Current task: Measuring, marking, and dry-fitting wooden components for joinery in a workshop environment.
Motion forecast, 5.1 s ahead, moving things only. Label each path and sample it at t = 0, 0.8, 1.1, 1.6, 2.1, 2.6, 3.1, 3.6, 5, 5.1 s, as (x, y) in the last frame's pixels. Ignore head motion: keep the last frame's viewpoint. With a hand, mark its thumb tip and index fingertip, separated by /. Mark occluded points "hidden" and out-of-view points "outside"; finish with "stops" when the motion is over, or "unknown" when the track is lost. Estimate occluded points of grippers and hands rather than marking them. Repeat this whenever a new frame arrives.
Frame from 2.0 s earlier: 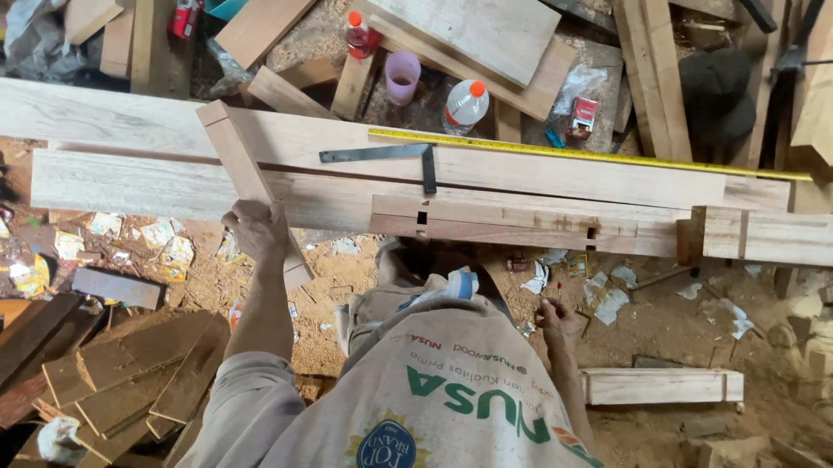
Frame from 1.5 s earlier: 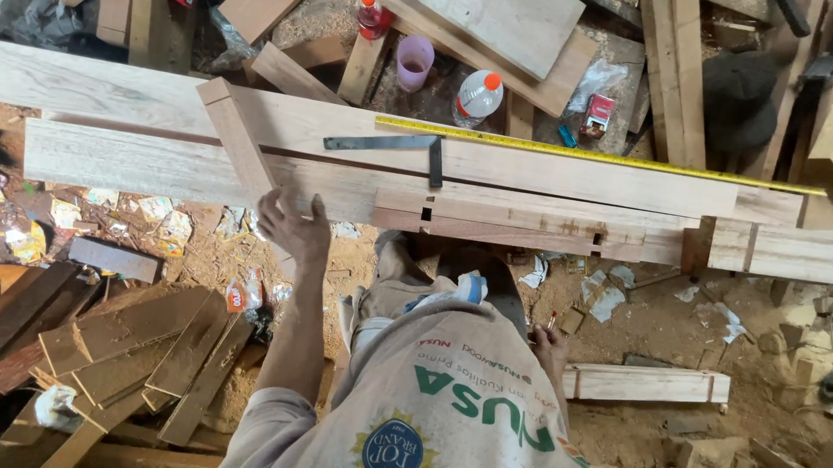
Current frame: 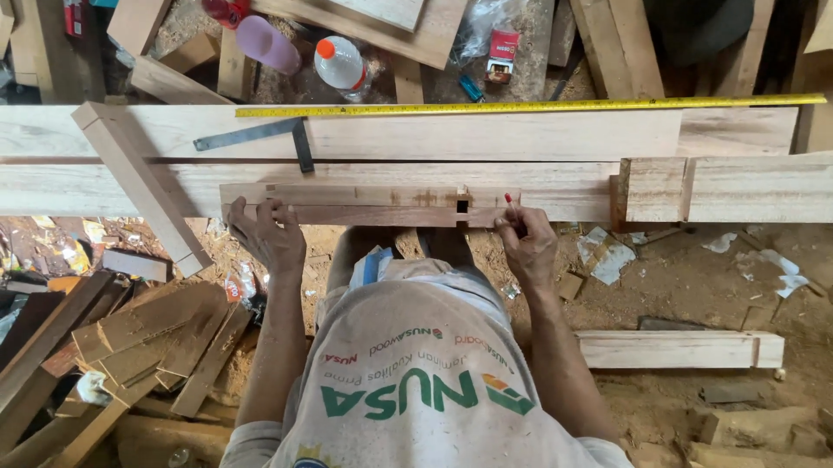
reddish notched wooden board: (371, 216) (378, 211) (384, 212) (393, 213) (388, 211) (381, 214) (371, 210) (379, 205) (379, 232) (383, 231)
red-tipped pencil: (510, 205) (472, 199) (470, 198) (484, 198) (484, 196) (475, 206) (549, 187) (554, 182) (560, 204) (581, 205)
left hand: (289, 205)/(277, 204) (301, 204)/(284, 202) (311, 208)/(293, 206) (314, 216)/(302, 213) (308, 218)/(302, 215) (329, 226)/(303, 209) (339, 226)/(328, 216) (363, 266)/(372, 248) (262, 246)/(235, 251) (250, 253)/(213, 255)
right hand: (497, 220)/(506, 216) (467, 213)/(469, 205) (464, 214)/(469, 206) (476, 218)/(485, 211) (472, 218)/(482, 214) (466, 217)/(474, 215) (529, 202)/(543, 196) (543, 191)/(541, 192) (531, 203)/(536, 208) (549, 208)/(552, 210)

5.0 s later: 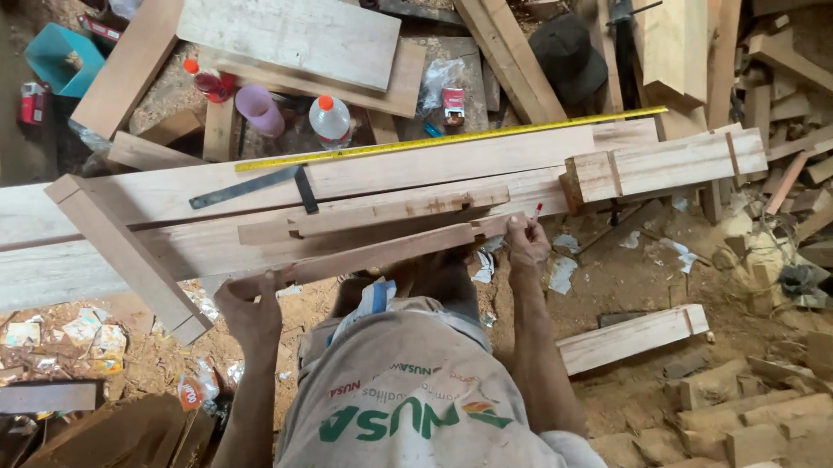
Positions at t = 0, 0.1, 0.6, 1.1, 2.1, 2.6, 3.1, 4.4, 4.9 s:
reddish notched wooden board: (374, 256) (380, 252) (472, 155) (550, 135) (508, 130) stops
stained notched wooden board: (375, 214) (375, 214) (375, 214) (375, 214) (375, 214) (375, 214) (375, 214) (395, 198) (383, 207)
pale notched wooden board: (668, 164) (668, 164) (668, 164) (668, 164) (737, 159) (693, 183) (653, 201) (584, 147) (587, 148)
red-tipped pencil: (536, 212) (556, 207) (645, 122) (689, 116) (754, 189) hidden hidden (625, 160) (622, 163)
left hand: (266, 273)/(238, 281) (259, 276)/(221, 282) (381, 177)/(323, 158) (462, 145)/(418, 128) (643, 178)/(607, 161) (644, 227)/(631, 189) (573, 278)/(542, 257) (297, 198)/(258, 204) (292, 217)/(250, 212)
right hand: (511, 214)/(516, 218) (530, 213)/(532, 216) (619, 129)/(619, 142) (672, 132)/(677, 134) (737, 178)/(732, 188) unknown

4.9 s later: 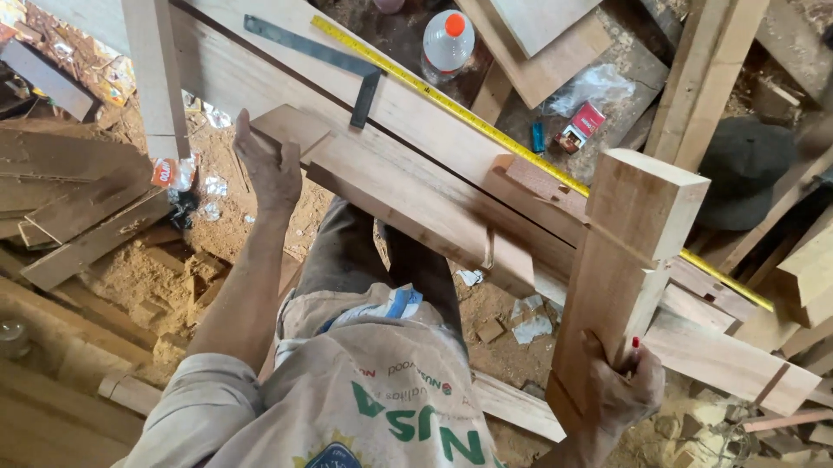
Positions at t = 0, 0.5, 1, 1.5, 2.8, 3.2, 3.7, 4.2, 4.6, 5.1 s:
stained notched wooden board: (391, 198) (393, 202) (392, 215) (404, 198) (410, 211) (412, 207) (413, 204) (402, 203) (392, 197) (378, 190)
pale notched wooden board: (618, 292) (613, 296) (634, 318) (631, 338) (556, 406) (553, 382) (562, 344) (574, 336) (582, 340) (585, 351)
red-tipped pencil: (634, 347) (617, 357) (627, 389) (623, 411) (532, 452) (536, 435) (556, 403) (577, 396) (579, 393) (568, 396)
left hand: (288, 147)/(245, 112) (288, 155)/(250, 115) (298, 160)/(267, 146) (313, 130)/(276, 101) (403, 201)/(382, 177) (399, 192)/(387, 168) (385, 264)/(404, 234) (391, 259)/(424, 205) (346, 226)/(343, 167) (363, 248)/(379, 184)
right hand: (589, 329)/(619, 363) (575, 332)/(598, 372) (586, 350)/(598, 395) (586, 368)/(591, 403) (508, 409)/(516, 436) (508, 397)/(519, 421) (522, 371)/(529, 400) (542, 365)/(549, 403) (542, 361)/(561, 384) (535, 362)/(545, 395)

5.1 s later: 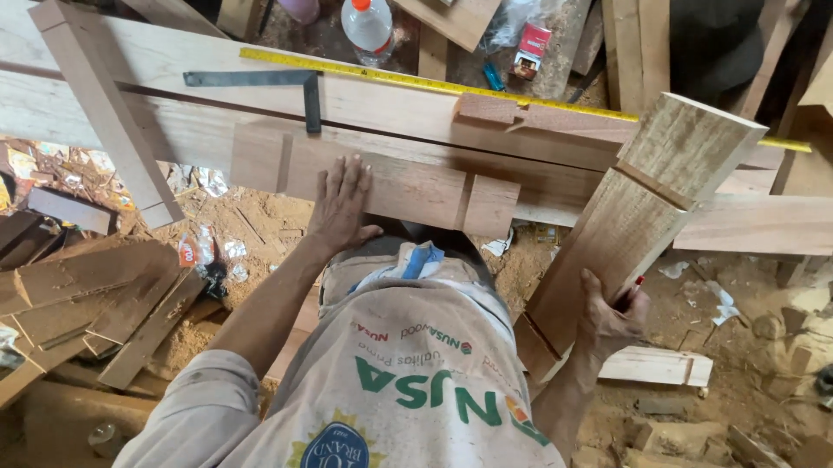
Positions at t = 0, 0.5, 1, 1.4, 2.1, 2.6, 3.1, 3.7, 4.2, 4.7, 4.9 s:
stained notched wooden board: (375, 182) (373, 176) (382, 154) (389, 158) (377, 189) (385, 196) (378, 199) (382, 180) (387, 182) (393, 177) (376, 190)
pale notched wooden board: (631, 234) (637, 256) (631, 258) (631, 255) (634, 248) (638, 242) (628, 223) (606, 218) (605, 211) (508, 217) (467, 244)
red-tipped pencil: (635, 286) (637, 306) (635, 306) (634, 305) (635, 302) (642, 299) (645, 280) (633, 265) (630, 256) (549, 251) (477, 249)
left hand: (379, 234)/(368, 167) (363, 206)/(383, 137) (373, 182)/(398, 117) (377, 188)/(392, 129) (373, 199)/(379, 182) (392, 212)/(395, 208) (393, 219)/(393, 217) (392, 197)/(395, 173) (404, 197)/(403, 172) (399, 192)/(387, 160) (276, 195)/(294, 176)
right hand: (587, 269)/(613, 296) (591, 285)/(615, 312) (589, 287)/(612, 314) (588, 287)/(611, 314) (588, 284)/(609, 312) (594, 282)/(619, 310) (596, 268)/(627, 291) (591, 261)/(622, 276) (593, 249)/(619, 262) (521, 257)/(550, 253) (467, 256)/(494, 249)

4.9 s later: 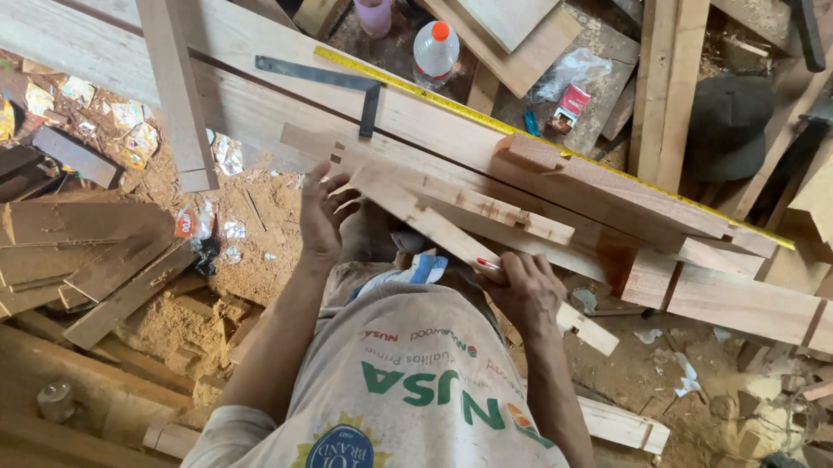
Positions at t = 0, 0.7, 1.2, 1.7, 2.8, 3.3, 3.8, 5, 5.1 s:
pale notched wooden board: (479, 257) (429, 229) (425, 213) (422, 208) (432, 211) (422, 225) (416, 243) (382, 263) (386, 268)
red-tipped pencil: (488, 264) (430, 229) (588, 247) (572, 243) (587, 251) (578, 267) (545, 267) (637, 324) (659, 331)
left hand: (309, 176)/(326, 163) (306, 185)/(300, 186) (306, 162)/(296, 168) (299, 158)/(289, 167) (304, 162)/(298, 169) (293, 188)/(285, 176) (299, 219)/(296, 204) (108, 228)/(159, 241) (101, 236)/(128, 229)
right hand: (477, 269)/(504, 267) (427, 234)/(447, 228) (564, 242)/(580, 246) (560, 240)/(563, 242) (573, 245)/(573, 246) (575, 267)/(569, 272) (528, 279)/(535, 278) (662, 346)/(627, 302) (675, 357)/(652, 303)

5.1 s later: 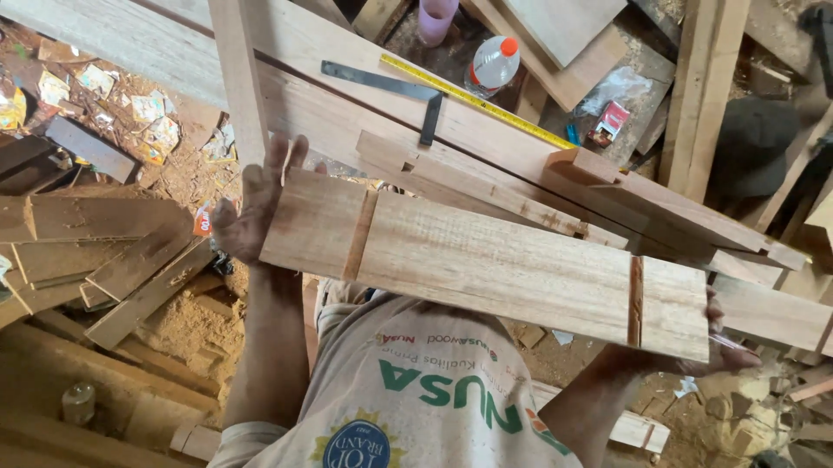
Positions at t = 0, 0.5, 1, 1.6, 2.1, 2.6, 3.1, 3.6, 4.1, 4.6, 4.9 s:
stained notched wooden board: (492, 192) (492, 192) (492, 192) (492, 192) (492, 192) (492, 192) (535, 205) (541, 207) (558, 201) (531, 197) (505, 187)
pale notched wooden board: (488, 263) (610, 263) (608, 227) (463, 239) (471, 214) (460, 210) (462, 211) (462, 210) (472, 208) (479, 211) (481, 212)
red-tipped pencil: (729, 343) hidden hidden (449, 239) (485, 239) (610, 261) (607, 253) (602, 254) (606, 251) (615, 249) (620, 254)
left hand: (227, 206)/(252, 202) (382, 183)/(377, 176) (437, 245)/(433, 222) (351, 198)/(338, 175) (378, 174)/(347, 147) (359, 159)/(335, 140) (339, 151)/(331, 141) (342, 144)/(332, 139) (348, 141)/(342, 138) (350, 140)/(348, 138) (365, 154)/(347, 142)
right hand: (747, 368)/(721, 317) (635, 282)/(744, 347) (622, 252)/(672, 257) (456, 244)/(463, 224) (481, 230)/(498, 220) (599, 254)/(598, 255) (587, 247)/(594, 250) (585, 249)/(588, 255) (590, 247)/(605, 248) (599, 249)/(602, 251) (603, 247)/(607, 251)

